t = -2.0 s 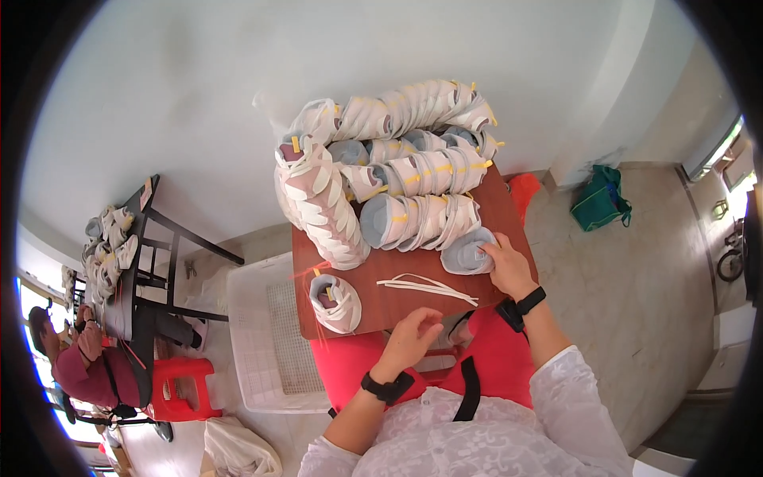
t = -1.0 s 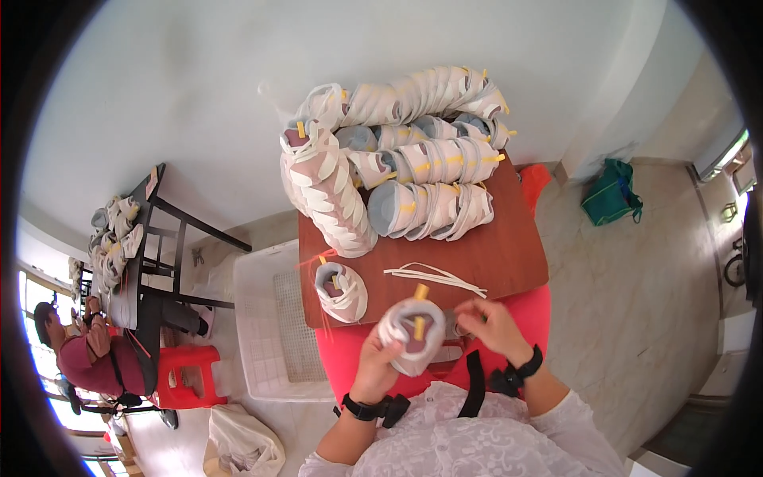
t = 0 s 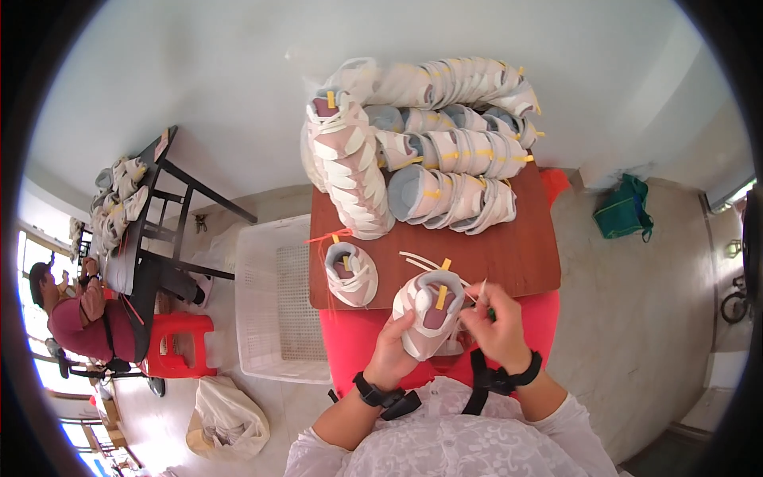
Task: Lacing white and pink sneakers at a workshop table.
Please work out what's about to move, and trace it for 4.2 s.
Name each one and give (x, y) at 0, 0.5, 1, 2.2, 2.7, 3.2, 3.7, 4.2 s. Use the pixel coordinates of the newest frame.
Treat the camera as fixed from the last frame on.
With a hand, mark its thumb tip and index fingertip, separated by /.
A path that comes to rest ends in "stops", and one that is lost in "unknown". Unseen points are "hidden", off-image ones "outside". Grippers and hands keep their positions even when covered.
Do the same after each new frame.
white and pink sneaker upper: (429, 314) (430, 337) (430, 331) (432, 316) (433, 320) (435, 323) (431, 327) (427, 323)
white shoelace: (476, 298) (446, 328) (465, 340) (443, 324) stops
green-handled lacing awl: (485, 304) (458, 334) (486, 316) (469, 321) (464, 324) (465, 326) (461, 329) (449, 341)
left hand: (411, 310)/(427, 290) (431, 322)/(433, 308) (424, 318)/(427, 306) (434, 330)/(430, 307) (433, 330)/(432, 316) (434, 331)/(434, 317) (428, 330)/(427, 318) (422, 333)/(421, 319)
right hand: (467, 304)/(470, 287) (438, 359)/(444, 334) (460, 324)/(471, 303) (453, 323)/(458, 325) (451, 326)/(457, 326) (446, 331)/(452, 327) (442, 333)/(450, 328) (448, 341)/(452, 339)

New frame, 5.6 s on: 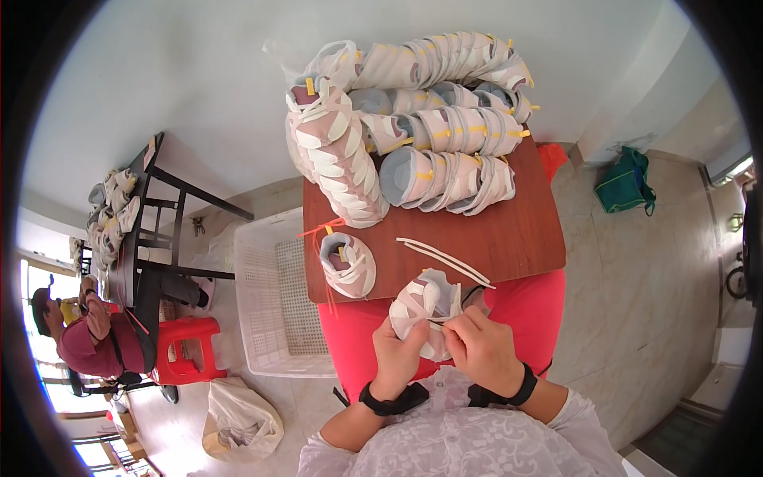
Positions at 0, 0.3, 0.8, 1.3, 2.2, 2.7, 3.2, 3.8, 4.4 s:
white and pink sneaker upper: (426, 310) (426, 310) (429, 304) (428, 297) (429, 290) (426, 291) (427, 284) (437, 304) (439, 316)
white shoelace: (438, 320) (438, 320) (438, 319) (444, 308) (453, 288) (436, 310) (439, 311) (446, 311) (450, 324)
green-handled lacing awl: (441, 324) (440, 325) hidden hidden hidden hidden hidden (471, 295) (463, 303)
left hand: (423, 322)/(420, 309) (423, 322)/(420, 309) (428, 320)/(431, 302) (425, 315)/(427, 301) (424, 302)/(425, 288) (421, 305)/(426, 290) (428, 300)/(431, 286) (427, 299)/(428, 284) (435, 314)/(441, 301)
right hand: (449, 331)/(455, 332) (450, 331)/(454, 331) (450, 329)/(453, 332) (445, 309)/(450, 310) (441, 315)/(447, 312) (436, 308)/(442, 306) (441, 298)/(445, 301) (460, 300)/(464, 286) (450, 314)/(448, 304)

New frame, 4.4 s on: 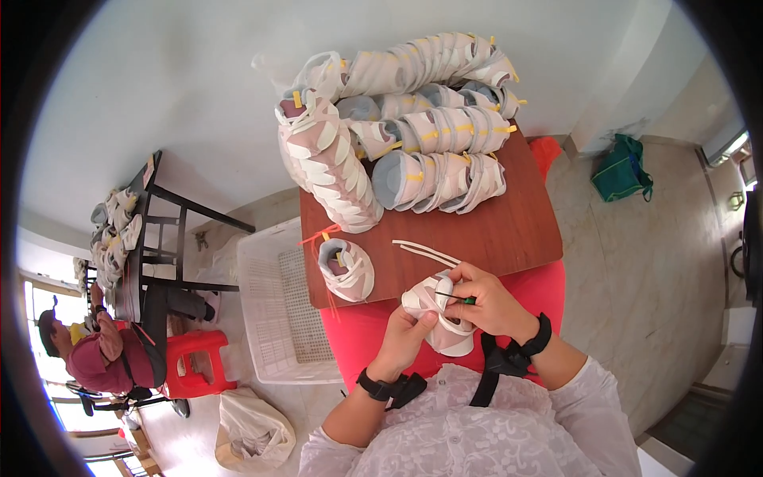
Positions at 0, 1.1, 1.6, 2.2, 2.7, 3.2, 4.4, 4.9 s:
white and pink sneaker upper: (438, 314) (433, 310) (432, 309) (431, 307) (430, 304) (426, 309) (417, 297) (414, 303)
white shoelace: (448, 321) (450, 325) (449, 322) (452, 320) (436, 301) (441, 319) (426, 306) (427, 310)
green-handled lacing awl: (460, 299) (475, 276) (473, 289) (459, 298) (447, 298) (452, 293) (466, 306) (458, 278)
left hand: (433, 312)/(439, 299) (431, 317)/(427, 294) (424, 309)/(420, 284) (427, 309)/(431, 295) (430, 308)/(431, 293) (420, 303)/(420, 286) (401, 296)/(404, 278) (399, 295)/(406, 279)
right hand: (448, 312)/(445, 302) (473, 282)/(477, 274) (459, 297)/(456, 283) (444, 307)/(439, 293) (444, 305)/(451, 297) (445, 302)/(447, 299) (447, 317)/(447, 297) (442, 295)/(443, 308)

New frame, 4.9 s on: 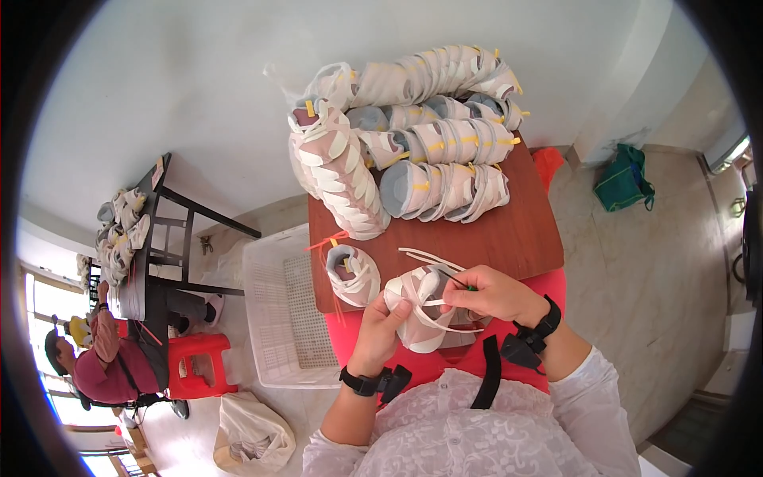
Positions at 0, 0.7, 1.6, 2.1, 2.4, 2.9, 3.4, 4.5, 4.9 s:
white and pink sneaker upper: (418, 308) (426, 312) (433, 311) (435, 304) (440, 302) (443, 308) (420, 297) (433, 311) (420, 296)
white shoelace: (432, 315) (438, 322) (443, 319) (445, 311) (450, 308) (452, 316) (438, 308) (444, 322) (435, 307)
green-handled lacing awl: (463, 284) (454, 301) (449, 293) (456, 294) (461, 293) (458, 290) (488, 282) (452, 297) (481, 294)
left hand: (405, 300)/(411, 285) (419, 306)/(424, 288) (425, 308)/(429, 291) (425, 301)/(428, 282) (434, 303)/(434, 283) (437, 305)/(439, 290) (405, 294)/(410, 277) (428, 309)/(433, 293) (411, 298)/(416, 283)
right hand: (447, 300)/(447, 313) (442, 309)/(440, 298) (449, 305)/(457, 301) (448, 304)/(448, 300) (455, 298)/(457, 295) (456, 300)/(460, 295) (472, 293)/(466, 284) (446, 308)/(449, 300) (460, 309)/(462, 289)

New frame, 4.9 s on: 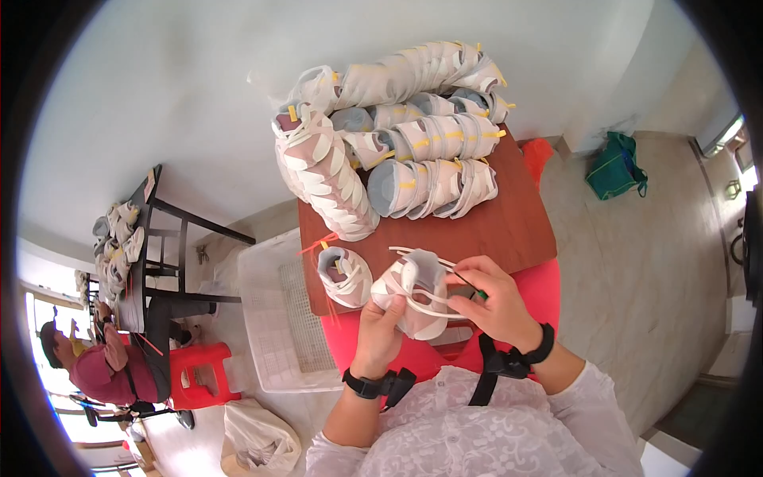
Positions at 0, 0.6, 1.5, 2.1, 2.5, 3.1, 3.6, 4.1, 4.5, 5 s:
white and pink sneaker upper: (412, 293) (430, 302) (435, 293) (434, 298) (427, 299) (420, 291) (423, 297) (427, 301) stops
white shoelace: (427, 304) (439, 310) (444, 302) (443, 304) (436, 303) (428, 302) (437, 313) (435, 310) (441, 319) (440, 312)
green-handled lacing awl: (473, 289) (479, 305) (485, 298) (507, 276) (461, 287) (467, 295) (466, 303) (472, 303) (473, 308) (474, 309)
left hand: (403, 296)/(408, 281) (418, 303)/(419, 285) (441, 321)/(440, 298) (446, 319)/(442, 295) (450, 319)/(437, 282) (440, 312)/(424, 283) (443, 316)/(421, 286) (446, 318)/(430, 288) (444, 320)/(428, 286) (446, 321)/(434, 291)
right hand: (453, 305)/(453, 285) (455, 311)/(459, 310) (456, 303)/(466, 305) (484, 274)/(491, 261) (456, 297)/(459, 291) (449, 303)/(458, 299) (448, 313)/(462, 308) (456, 313)/(463, 304) stops

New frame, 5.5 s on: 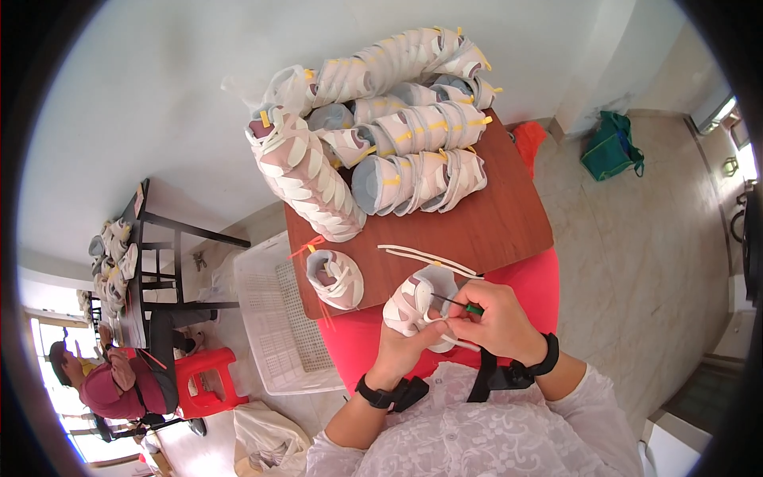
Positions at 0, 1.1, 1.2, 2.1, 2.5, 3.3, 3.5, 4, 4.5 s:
white and pink sneaker upper: (421, 306) (390, 299) (391, 299) (393, 303) (392, 298) (370, 285) (393, 292) (399, 297) (420, 311)
white shoelace: (433, 322) (416, 321) (417, 321) (417, 315) (416, 309) (406, 300) (416, 317) (428, 319) hidden
green-handled lacing awl: (465, 306) (434, 317) (434, 316) (432, 312) (426, 307) (421, 295) (419, 292) hidden hidden
left hand: (441, 328)/(428, 299) (409, 311)/(394, 298) (408, 312)/(393, 298) (421, 314)/(406, 298) (417, 310)/(406, 296) (391, 292)/(383, 284) (403, 305)/(390, 282) (421, 317)/(407, 294) (427, 326)/(428, 309)
right hand: (453, 323)/(460, 313) (443, 324)/(445, 321) (443, 324)/(445, 320) (433, 329)/(437, 323) (432, 312)/(437, 313) (432, 312)/(435, 311) (437, 300)/(440, 290) (437, 310)/(427, 302) (447, 309)/(443, 302)

